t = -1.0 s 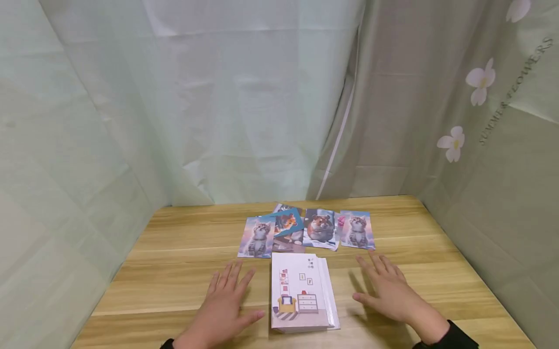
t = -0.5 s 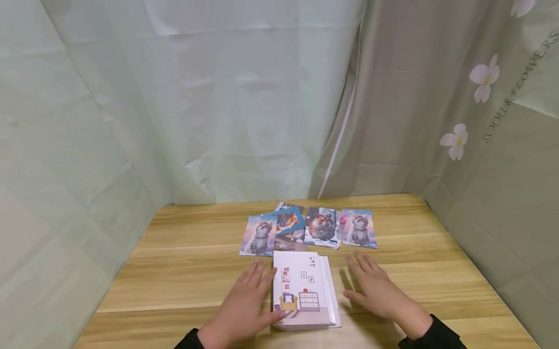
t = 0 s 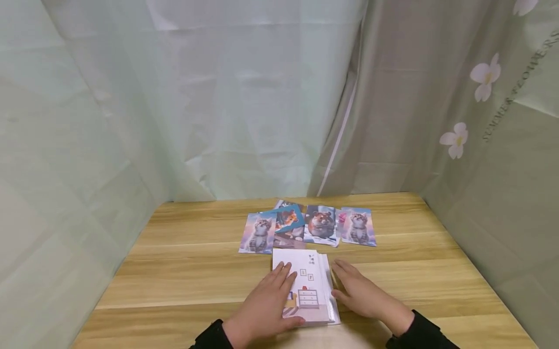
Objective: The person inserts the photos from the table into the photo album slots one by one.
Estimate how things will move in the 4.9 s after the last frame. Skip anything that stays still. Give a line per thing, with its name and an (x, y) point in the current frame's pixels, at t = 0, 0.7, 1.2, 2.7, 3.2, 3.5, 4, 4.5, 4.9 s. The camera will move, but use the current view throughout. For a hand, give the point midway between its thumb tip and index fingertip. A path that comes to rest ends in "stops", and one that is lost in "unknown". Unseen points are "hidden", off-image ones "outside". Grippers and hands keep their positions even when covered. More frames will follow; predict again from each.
white illustrated photo album: (303, 286) (303, 284) (304, 285) (301, 287) (289, 285) (282, 285) (276, 287) stops
left hand: (292, 297) (293, 302) (291, 301) (266, 285) (227, 286) (216, 292) (215, 312) (215, 318) (215, 319)
right hand: (323, 277) (315, 280) (315, 283) (314, 288) stops

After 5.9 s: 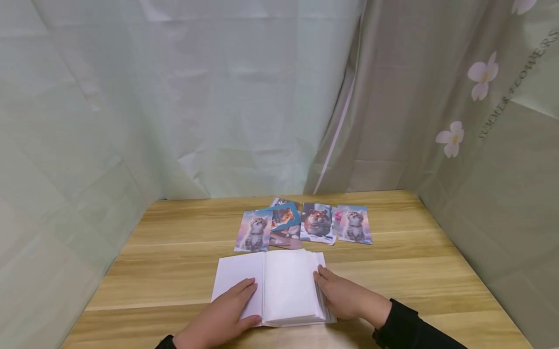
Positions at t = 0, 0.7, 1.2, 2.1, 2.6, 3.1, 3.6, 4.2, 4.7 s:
left hand: (249, 303) (268, 303) (270, 305) stops

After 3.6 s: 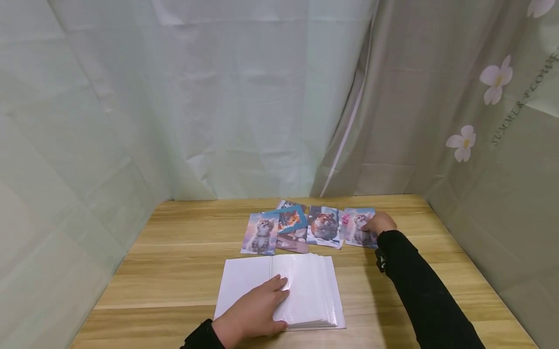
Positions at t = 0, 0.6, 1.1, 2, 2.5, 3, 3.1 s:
pastel photo of a grey kitten: (361, 228) (364, 227) (369, 222) (326, 209) (308, 221) (300, 219) (300, 219)
left hand: (278, 311) (277, 311) (277, 311) (283, 306) (290, 306) stops
right hand: (360, 229) (368, 230) (371, 216) (330, 202) (312, 214) (305, 219) (305, 220)

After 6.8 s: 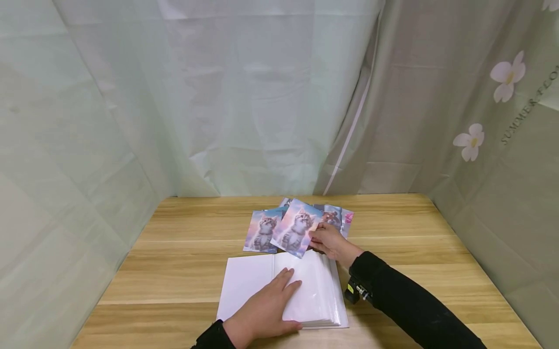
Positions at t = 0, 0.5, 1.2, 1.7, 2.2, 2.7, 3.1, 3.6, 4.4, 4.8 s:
pastel photo of a grey kitten: (296, 228) (299, 229) (298, 229) (297, 228) (297, 229) (295, 231) (295, 236) (294, 242) stops

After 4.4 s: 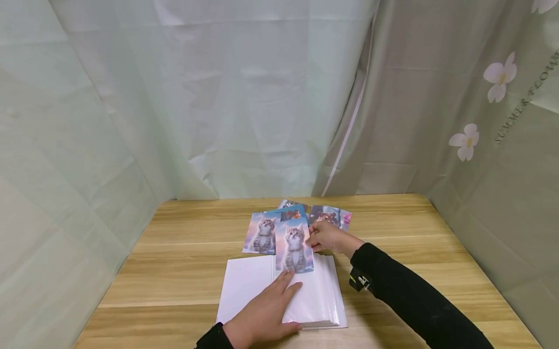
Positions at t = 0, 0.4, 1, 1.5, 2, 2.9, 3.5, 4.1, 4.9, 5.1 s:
pastel photo of a grey kitten: (294, 246) (294, 246) (293, 248) (293, 249) (294, 250) (294, 263) (294, 269) stops
right hand: (298, 241) (299, 240) (297, 234) (293, 226) (292, 227) (291, 240) (293, 244) (291, 243) (284, 241) (284, 242)

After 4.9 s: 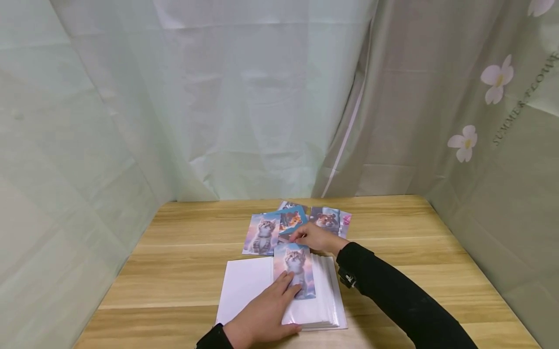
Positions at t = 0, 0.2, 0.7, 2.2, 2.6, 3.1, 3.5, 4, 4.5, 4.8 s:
pastel photo of a grey kitten: (294, 271) (294, 271) (294, 275) (295, 288) (295, 287) (296, 287) (295, 286) (289, 279) hidden hidden
right hand: (283, 242) (283, 243) (283, 246) (282, 258) (283, 256) (290, 252) (296, 248) (305, 245) (310, 245) (311, 245)

